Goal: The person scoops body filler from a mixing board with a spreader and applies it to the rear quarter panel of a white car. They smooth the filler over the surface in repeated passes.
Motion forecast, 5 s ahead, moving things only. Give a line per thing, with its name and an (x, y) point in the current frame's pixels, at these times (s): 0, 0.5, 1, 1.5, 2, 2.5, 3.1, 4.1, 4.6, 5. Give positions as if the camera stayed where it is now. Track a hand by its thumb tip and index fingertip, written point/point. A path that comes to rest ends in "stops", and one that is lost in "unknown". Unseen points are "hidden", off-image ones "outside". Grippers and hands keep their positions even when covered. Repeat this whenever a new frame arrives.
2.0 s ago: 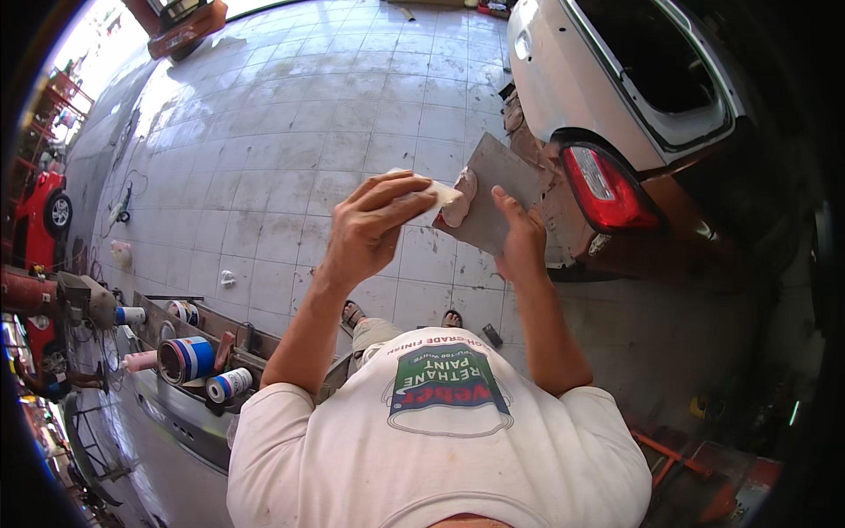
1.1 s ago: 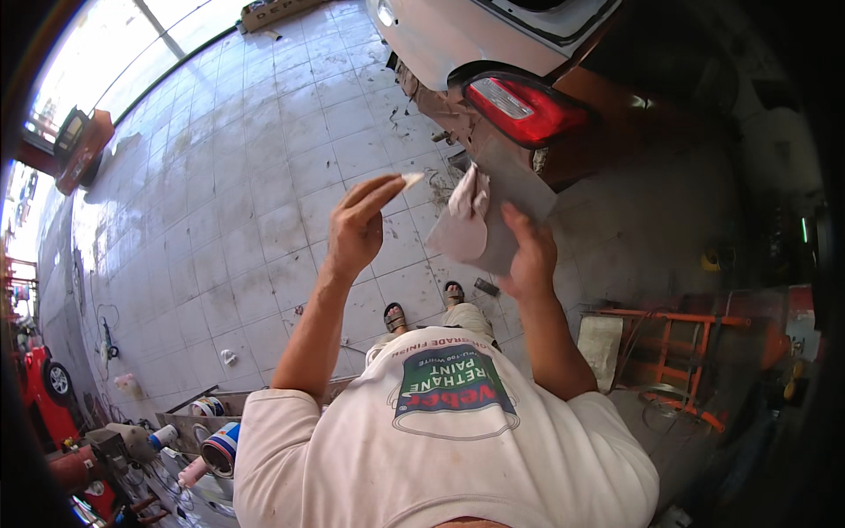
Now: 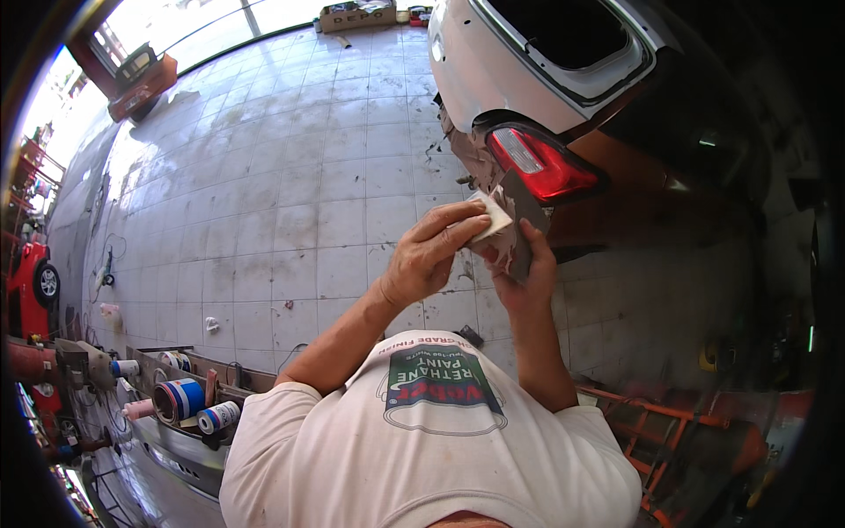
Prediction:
cream-backed filler spreader: (483, 218) (450, 235) (445, 220) (428, 228) (425, 258) (462, 235) (439, 257) (446, 208) (464, 257) (452, 276)
gray metal mixing plate: (516, 224) (507, 233) (483, 245) (491, 249) (533, 227) (503, 244) (502, 234) (480, 243) (490, 229) (512, 224)
left hand: (455, 247)/(485, 227) (452, 253)/(478, 253) (426, 230)/(453, 216) (403, 235)/(429, 228) (425, 291)/(443, 287) (435, 249)/(463, 233) (449, 292)/(461, 287) (424, 219)/(452, 206) (445, 287)/(466, 269) (421, 278)/(445, 280)
right hand: (527, 226)/(504, 211) (514, 226)/(510, 218) (502, 235)/(486, 223) (501, 240)/(490, 230) (555, 219)/(539, 206) (525, 236)/(508, 221) (518, 220)/(508, 213) (492, 236)/(482, 223) (512, 213)/(491, 203) (537, 222)/(519, 198)

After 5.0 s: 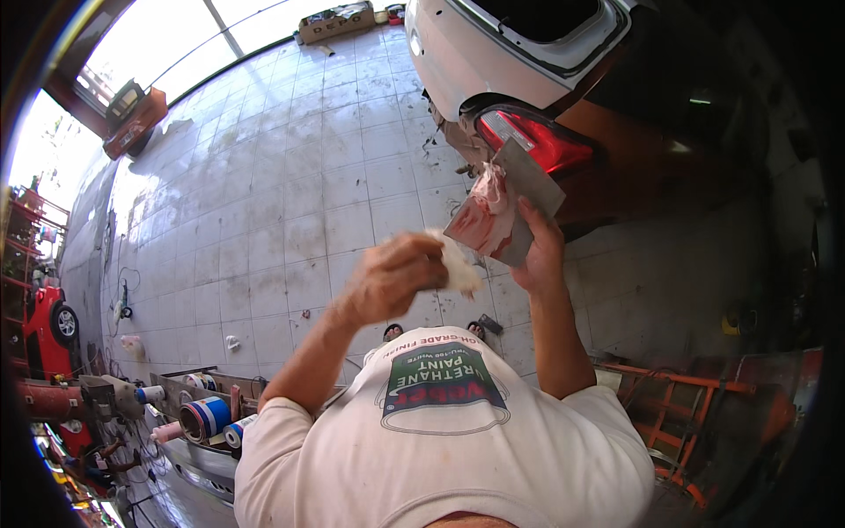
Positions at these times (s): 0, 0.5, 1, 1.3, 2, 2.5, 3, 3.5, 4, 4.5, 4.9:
cream-backed filler spreader: (450, 264) (435, 249) (397, 204) (354, 264) (450, 297) (372, 334) (371, 349) (350, 308) (366, 312) (436, 351) (398, 322)
gray metal mixing plate: (506, 205) (500, 218) (462, 244) (483, 204) (444, 210) (441, 242) (446, 212) (438, 261) (423, 277) (424, 249) (426, 245)
left hand: (420, 270)/(443, 268) (439, 278)/(459, 275) (385, 224)/(409, 203) (381, 274)/(403, 265) (474, 330)/(491, 316) (364, 348)/(372, 346) (408, 358)/(419, 352) (361, 331)/(370, 311) (387, 330)/(402, 321) (461, 384)/(464, 375) (405, 348)/(423, 333)
right hand: (531, 199)/(510, 177) (512, 206)/(510, 200) (478, 227)/(467, 221) (509, 183)/(484, 180) (445, 200)/(422, 209) (461, 232)/(436, 213) (460, 194)/(441, 190) (447, 247)/(425, 238) (425, 285)/(417, 269) (450, 258)/(414, 267) (430, 251)/(421, 236)

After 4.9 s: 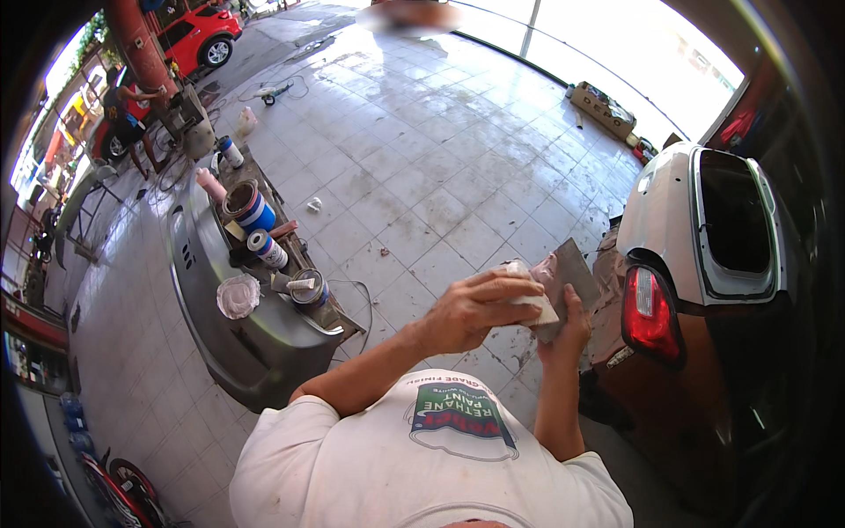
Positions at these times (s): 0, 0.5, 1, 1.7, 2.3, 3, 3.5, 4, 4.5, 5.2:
cream-backed filler spreader: (527, 296) (500, 295) (505, 270) (506, 290) (489, 282) (488, 285) (520, 196) (479, 336) (492, 302) (494, 288)
gray metal mixing plate: (564, 285) (552, 291) (546, 304) (546, 292) (552, 305) (541, 282) (540, 294) (567, 286) (538, 263) (543, 271)
left hand: (504, 317)/(537, 315) (505, 323)/(517, 319) (493, 282)/(514, 274) (504, 315)/(521, 313) (484, 289)/(509, 279) (483, 273)/(481, 256) (509, 210)/(510, 177) (464, 332)/(479, 332) (479, 288)/(496, 270) (498, 313)/(520, 316)
right hand: (565, 289)/(563, 280) (563, 282)/(552, 282) (563, 302)/(547, 284) (547, 290)/(543, 286) (573, 302)/(554, 281) (540, 290)/(536, 271) (549, 289)/(541, 284) (579, 291)/(574, 278) (560, 255)/(539, 246) (555, 259)/(550, 258)

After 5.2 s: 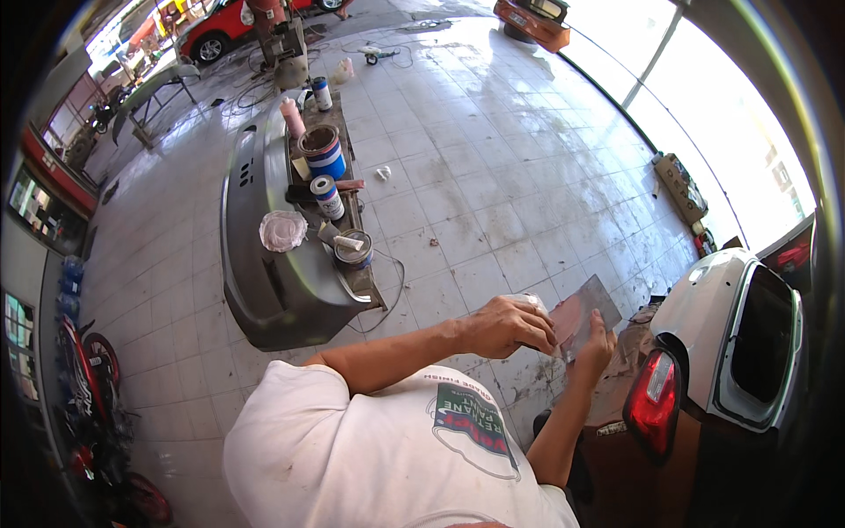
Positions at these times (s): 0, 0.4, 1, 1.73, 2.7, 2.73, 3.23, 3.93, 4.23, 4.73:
cream-backed filler spreader: (536, 317) (571, 322) (541, 295) (558, 310) (525, 346) (526, 342) (558, 292) (535, 342) (586, 370) (552, 313)
gray metal mixing plate: (582, 318) (591, 321) (619, 346) (581, 314) (610, 349) (623, 350) (574, 354) (595, 347) (603, 343) (589, 358)
left hand: (530, 342)/(550, 352) (554, 351)/(583, 351) (529, 292)/(559, 298) (536, 318)/(561, 320) (514, 366)/(531, 375) (517, 366)/(536, 373) (538, 302)/(565, 307) (525, 369)/(539, 378) (550, 390)/(579, 386) (532, 323)/(561, 332)
right hand: (598, 312)/(592, 309) (600, 328)/(582, 310) (636, 350)/(643, 324) (582, 321)/(572, 311) (630, 352)/(626, 341) (634, 353)/(631, 341) (593, 357)/(588, 346) (614, 353)/(611, 346) (606, 360)/(592, 335) (612, 364)/(600, 343)

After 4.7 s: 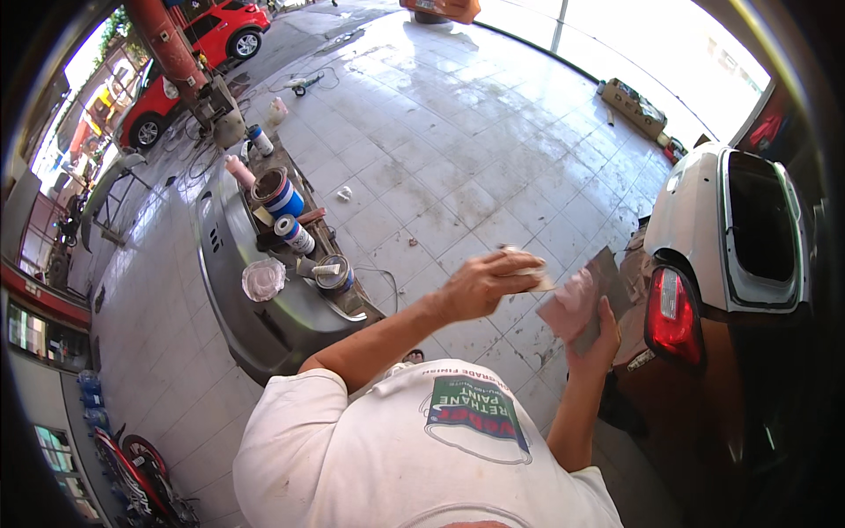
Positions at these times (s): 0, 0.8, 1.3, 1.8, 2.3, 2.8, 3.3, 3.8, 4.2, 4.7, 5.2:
cream-backed filler spreader: (528, 269) (574, 295) (535, 278) (525, 306) (523, 291) (543, 252) (559, 284) (550, 318) (553, 271) (567, 296) (523, 260)
gray metal mixing plate: (585, 301) (597, 281) (584, 300) (621, 284) (597, 318) (589, 302) (621, 279) (615, 284) (603, 285) (602, 293) (591, 308)
left hand: (512, 285)/(542, 284) (552, 322)/(578, 310) (516, 294)/(548, 293) (532, 329)/(550, 331) (513, 289)/(539, 282) (525, 262)/(551, 260) (550, 322)/(572, 310) (529, 316)/(542, 317) (550, 303)/(572, 308) (551, 305)/(579, 301) (507, 266)/(533, 265)
right hand: (610, 299)/(592, 282) (603, 295)/(581, 276) (607, 297)/(596, 286) (640, 282)/(632, 276) (624, 313)/(606, 290) (607, 296)/(600, 284) (642, 277)/(627, 265) (635, 290)/(628, 269) (609, 289)/(605, 283) (611, 307)/(596, 286) (611, 305)/(605, 286)

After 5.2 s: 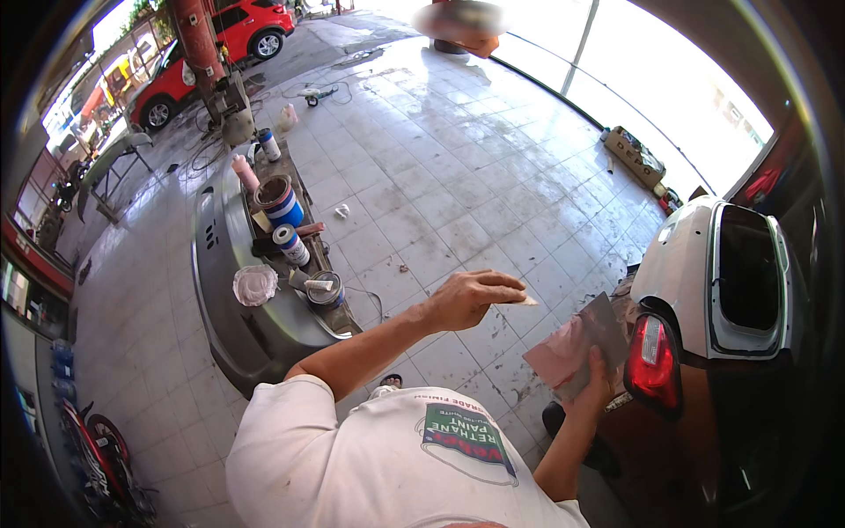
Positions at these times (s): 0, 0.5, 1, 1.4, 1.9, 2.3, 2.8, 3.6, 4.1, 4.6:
cream-backed filler spreader: (518, 298) (523, 331) (510, 329) (557, 297) (560, 339) (538, 289) (526, 302) (531, 287) (536, 305) (550, 315)
gray metal mixing plate: (577, 348) (621, 324) (587, 325) (575, 336) (612, 328) (567, 348) (552, 337) (560, 335) (563, 318) (576, 318)
left hand: (501, 303)/(527, 304) (513, 357)/(537, 364) (491, 336)/(512, 334) (530, 302)/(561, 303) (542, 369)/(566, 377) (512, 308)/(545, 305) (521, 326)/(547, 328) (508, 311)/(538, 306) (526, 328)/(546, 329) (535, 339)/(557, 325)
right hand: (596, 347)/(592, 330) (633, 327)/(626, 314) (608, 329)/(606, 310) (600, 337)/(595, 311) (625, 332)/(617, 318) (596, 350)/(579, 325) (560, 338)/(555, 331) (578, 336)/(577, 319) (563, 316)/(560, 307) (583, 322)/(567, 310)

